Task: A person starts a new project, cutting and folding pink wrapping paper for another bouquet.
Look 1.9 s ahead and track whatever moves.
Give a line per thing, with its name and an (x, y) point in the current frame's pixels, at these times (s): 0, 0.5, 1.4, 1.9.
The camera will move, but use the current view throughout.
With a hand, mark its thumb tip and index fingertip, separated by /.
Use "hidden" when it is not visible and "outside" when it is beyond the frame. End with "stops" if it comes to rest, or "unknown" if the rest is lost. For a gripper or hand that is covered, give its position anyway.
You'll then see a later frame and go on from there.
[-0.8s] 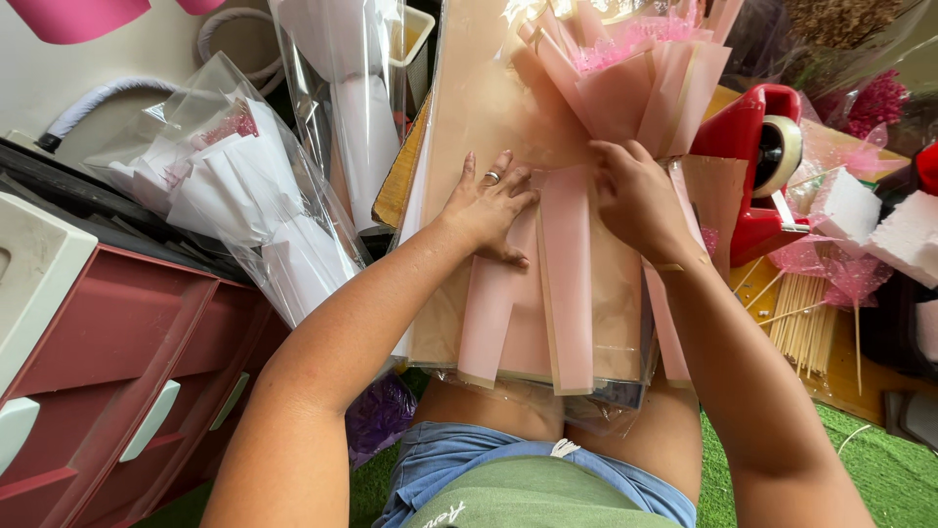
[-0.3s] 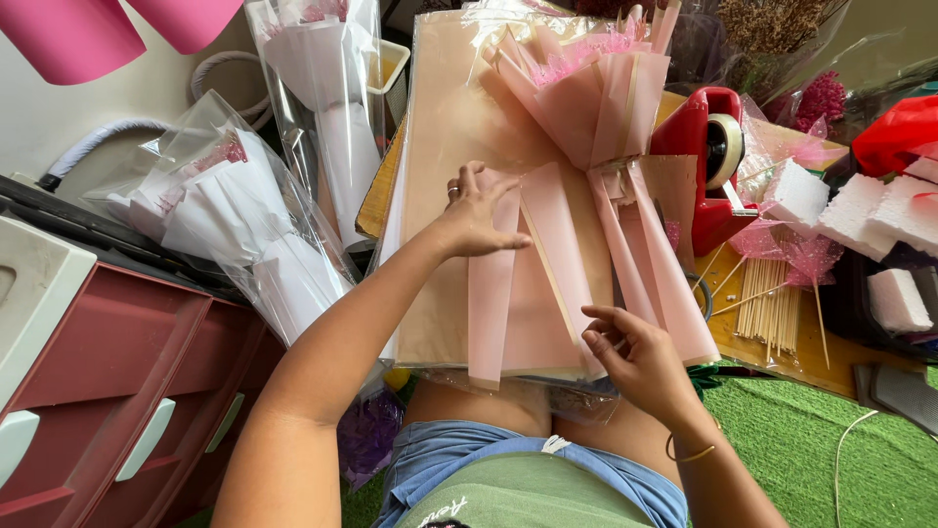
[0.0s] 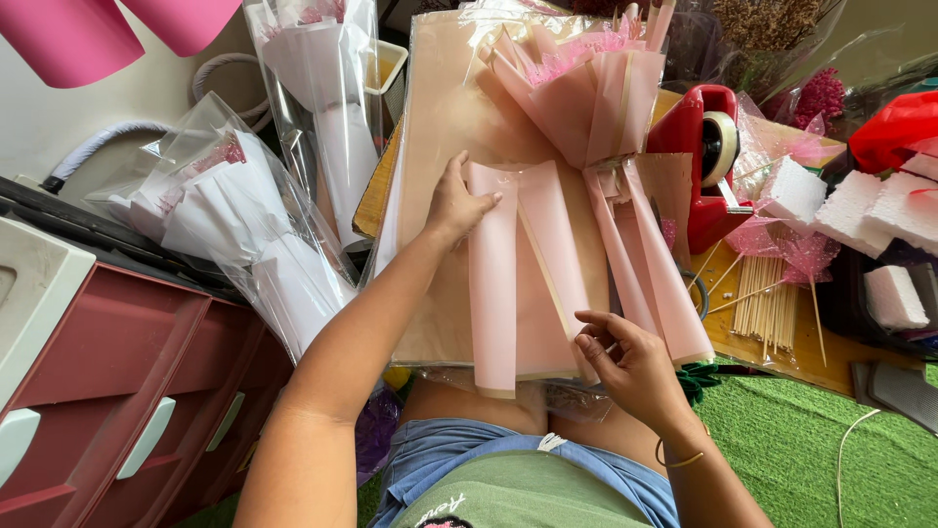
folded pink wrapping paper sheet: (526, 276) (504, 244) (464, 227) (447, 220)
pink paper-wrapped bouquet: (611, 157) (611, 157) (611, 157) (560, 174)
left hand: (497, 196)/(462, 149) (551, 184)/(558, 99) (489, 295)/(461, 238) (463, 291)/(391, 216)
right hand: (582, 339)/(578, 320) (592, 187)/(599, 161) (643, 199)/(661, 189) (561, 206)/(591, 201)

